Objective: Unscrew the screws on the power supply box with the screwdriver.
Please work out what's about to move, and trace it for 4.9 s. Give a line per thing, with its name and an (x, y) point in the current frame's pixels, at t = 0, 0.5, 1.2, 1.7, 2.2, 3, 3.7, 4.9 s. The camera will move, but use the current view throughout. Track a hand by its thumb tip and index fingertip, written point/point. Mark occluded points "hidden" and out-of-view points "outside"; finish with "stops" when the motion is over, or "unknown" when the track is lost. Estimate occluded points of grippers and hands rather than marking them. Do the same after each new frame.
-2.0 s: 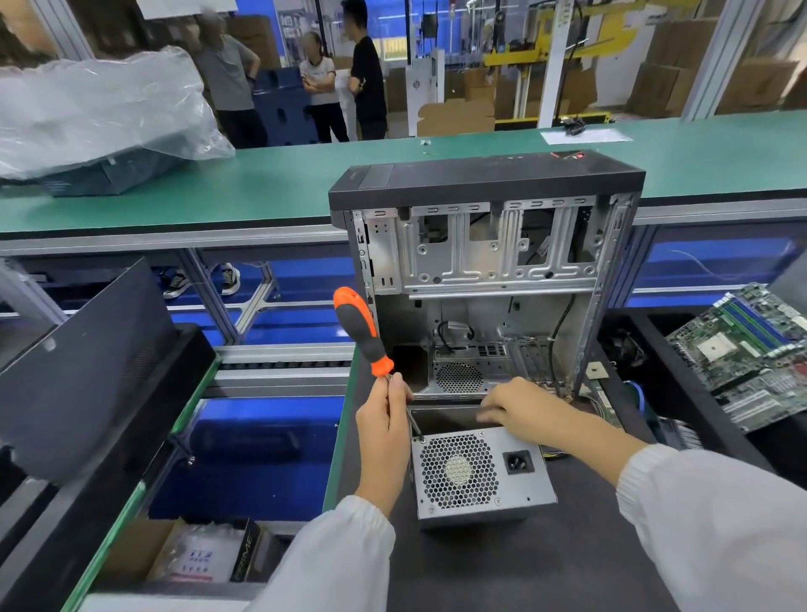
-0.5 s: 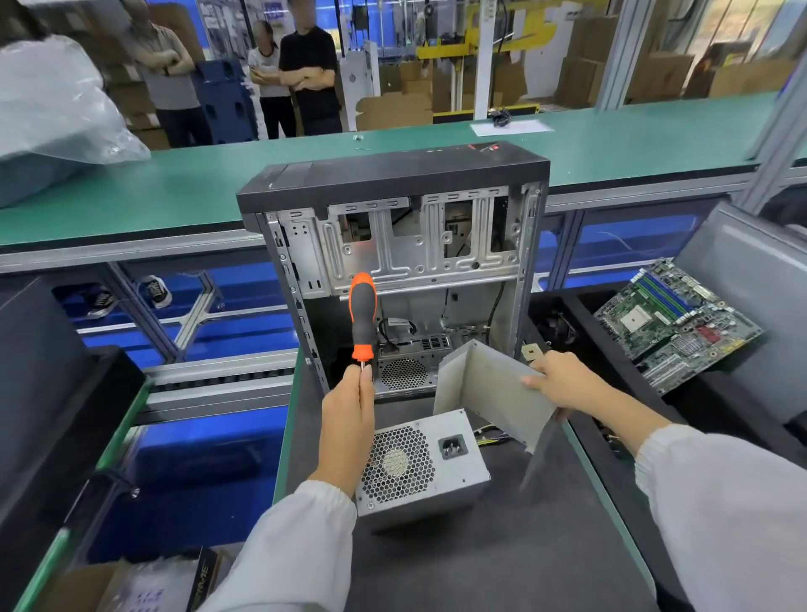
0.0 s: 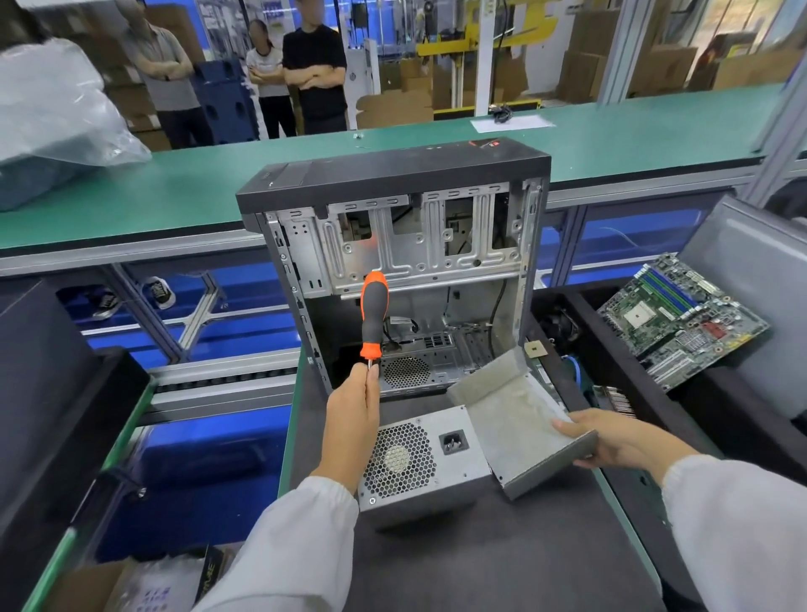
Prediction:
orange and gray screwdriver: (372, 337) (370, 335) (338, 341) (338, 345) (338, 343) (340, 346) (342, 347) (341, 353)
gray power supply box: (422, 466) (422, 466) (374, 479) (362, 476) stops
U-shaped metal cover: (520, 425) (532, 440) (504, 456) (504, 456) (506, 455) (535, 499) (517, 448) (499, 456)
yellow and black cable bundle: (436, 450) (436, 450) (436, 450) (436, 450) (436, 450) (436, 450) (436, 450) (435, 397)
left hand: (376, 372)/(374, 397) (376, 371)/(375, 395) (337, 374)/(334, 400) (333, 374)/(330, 399) (333, 375)/(331, 396) (334, 377)/(331, 400) stops
right hand: (549, 425)/(547, 436) (499, 451)/(490, 395) (394, 515)/(386, 423) (405, 425)/(394, 392) (532, 387)/(535, 393) (566, 431)/(584, 426) (554, 390)/(562, 397) (456, 383)/(453, 376)

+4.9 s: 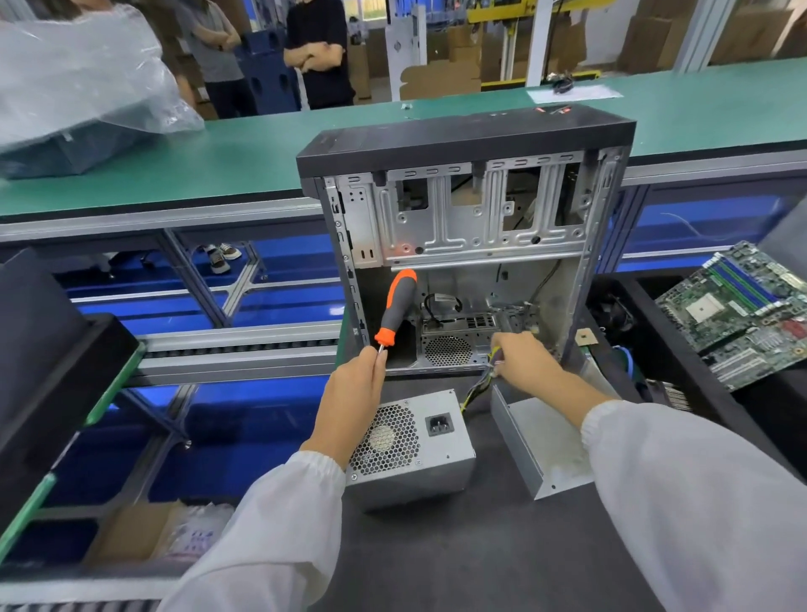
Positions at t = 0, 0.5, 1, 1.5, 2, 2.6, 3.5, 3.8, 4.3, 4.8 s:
orange and gray screwdriver: (390, 326) (391, 325) (390, 326) (396, 332) (392, 305) (348, 334) (346, 337) stops
U-shaped metal cover: (552, 439) (552, 439) (564, 433) (548, 431) (526, 432) stops
yellow and black cable bundle: (485, 376) (479, 359) (463, 372) stops
left hand: (382, 354)/(374, 373) (382, 354)/(375, 375) (382, 355)/(375, 374) (385, 360)/(373, 381) (345, 342)/(369, 364) (337, 406)/(350, 405) (343, 410)/(356, 420) stops
right hand: (502, 365)/(498, 358) (479, 357)/(454, 306) (518, 410)/(517, 427) (489, 384)/(502, 377) (369, 295)/(382, 316) (324, 333)/(343, 332) (319, 339)/(338, 337) stops

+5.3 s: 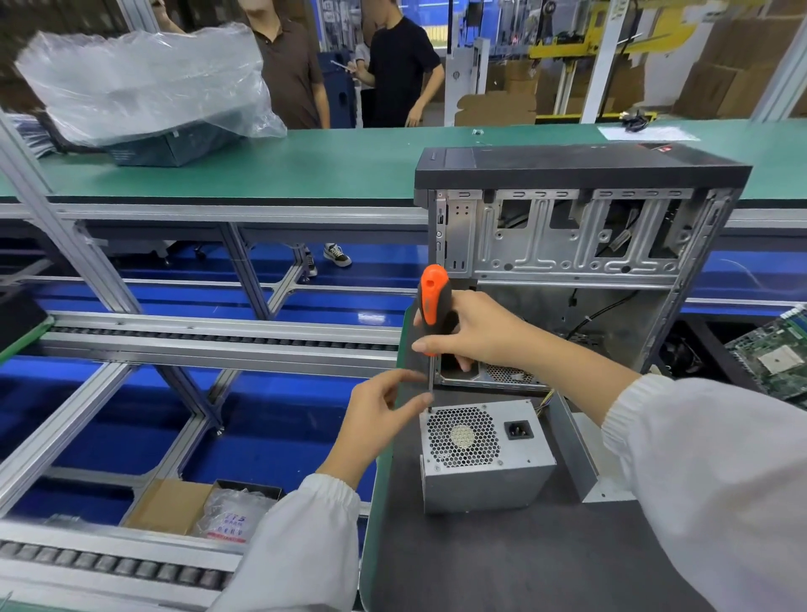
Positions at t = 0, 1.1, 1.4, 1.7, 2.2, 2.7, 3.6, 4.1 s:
left hand: (432, 394)/(426, 381) (446, 376)/(427, 385) (434, 358)/(445, 363) (446, 357)/(450, 360) (431, 358)/(448, 360) (428, 358)/(439, 346) (434, 362)/(438, 353) (435, 360)/(439, 356)
right hand: (411, 345)/(422, 327) (422, 322)/(397, 315) (383, 308)/(438, 291) (418, 305)/(435, 295) (379, 314)/(443, 292) (421, 311)/(401, 309) (397, 300)/(431, 288) (392, 296)/(438, 290)

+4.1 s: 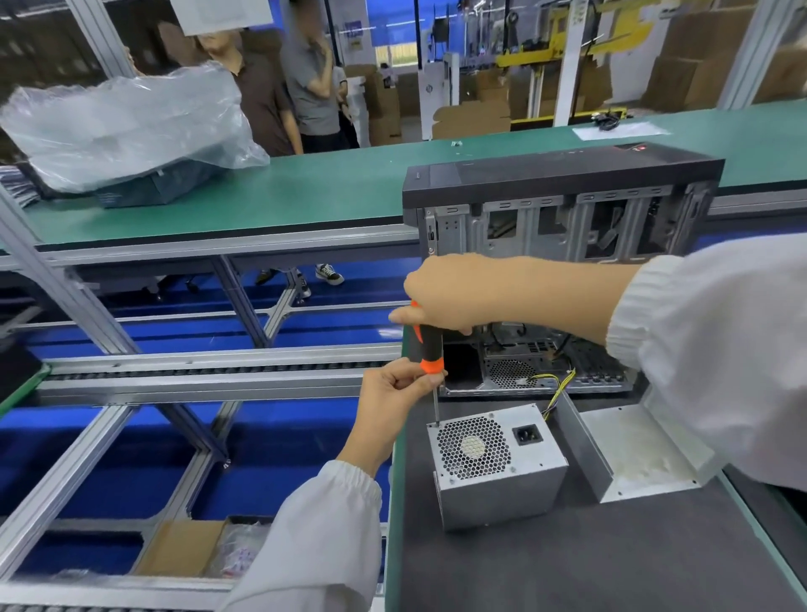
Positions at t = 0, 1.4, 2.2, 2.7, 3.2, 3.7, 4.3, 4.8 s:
orange and gray screwdriver: (431, 353) (462, 357) (526, 350) (509, 342) (517, 327) (503, 311) (443, 346) (441, 342)
gray power supply box: (497, 463) (496, 460) (497, 436) (499, 431) (510, 426) (517, 428) (490, 449) (505, 444)
left hand: (439, 375)/(443, 371) (462, 428)/(429, 465) (469, 414)/(455, 433) (473, 408)/(460, 427) (485, 409)/(479, 437) (489, 405)/(460, 441) (456, 426)/(441, 469) (471, 424)/(457, 465)
right hand: (391, 317)/(436, 307) (456, 350)/(484, 354) (521, 346)/(539, 374) (512, 351)/(501, 334) (526, 322)/(536, 314) (466, 257)/(510, 263) (406, 305)/(457, 289) (395, 329)/(424, 311)

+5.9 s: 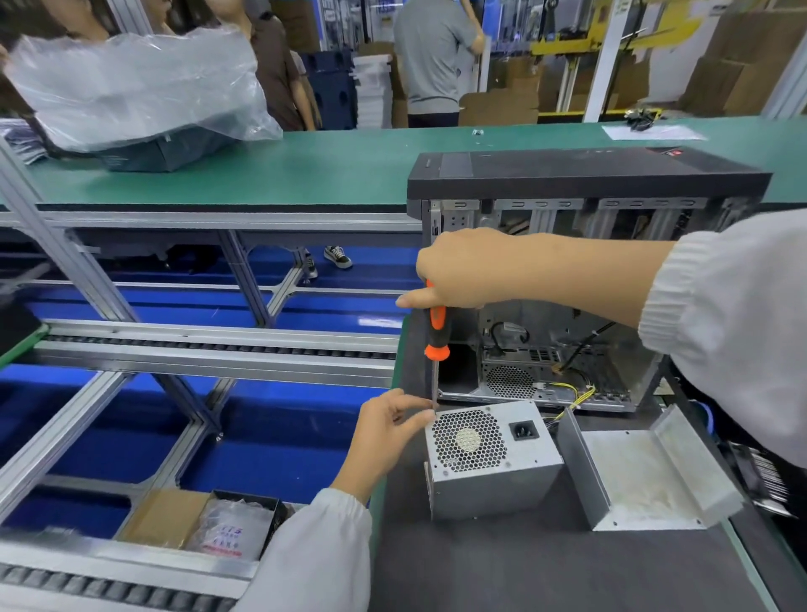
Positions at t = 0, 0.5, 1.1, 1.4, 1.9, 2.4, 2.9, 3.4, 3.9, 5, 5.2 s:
right hand: (394, 297)/(450, 288) (411, 329)/(413, 306) (417, 320)/(408, 306) (385, 298)/(423, 288) (396, 301)/(437, 290) (399, 301)/(446, 295) (404, 306)/(458, 296) (463, 325)/(435, 329) (407, 316)/(447, 297) (414, 309)/(460, 307) (454, 323)/(434, 318)

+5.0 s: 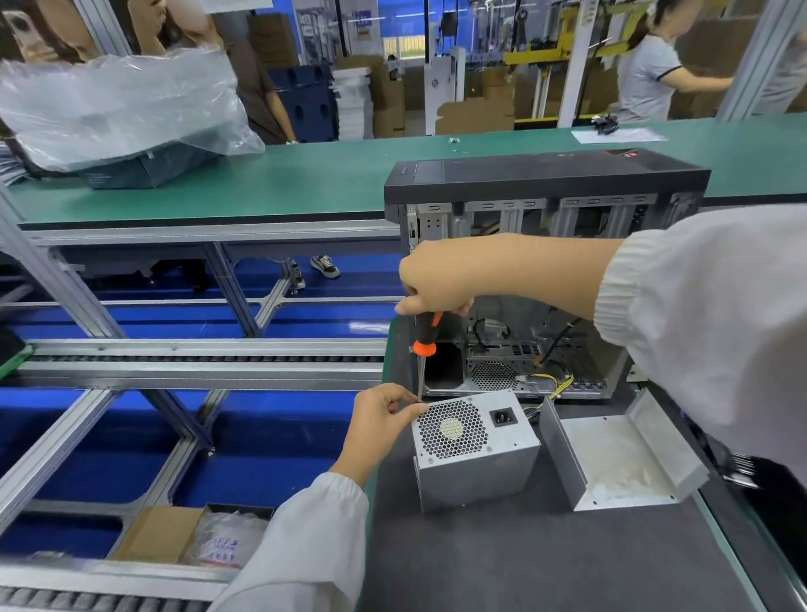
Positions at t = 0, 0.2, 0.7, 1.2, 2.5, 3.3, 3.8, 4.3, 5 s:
orange and gray screwdriver: (425, 338) (429, 334) (491, 329) (490, 333) (485, 333) (470, 339) (468, 335) (476, 328) (491, 333)
left hand: (427, 404)/(422, 406) (430, 404)/(416, 410) (410, 395)/(413, 401) (428, 371)/(408, 401) (475, 380)/(481, 378) (468, 371)/(485, 376) (470, 366)/(485, 360) (474, 364)/(488, 366) (489, 365)/(485, 374)
right hand: (395, 305)/(436, 302) (431, 316)/(414, 312) (482, 313)/(473, 308) (481, 315)/(473, 309) (433, 287)/(499, 293) (436, 310)/(470, 289) (447, 272)/(438, 274) (461, 307)/(493, 286) (443, 288)/(512, 286)

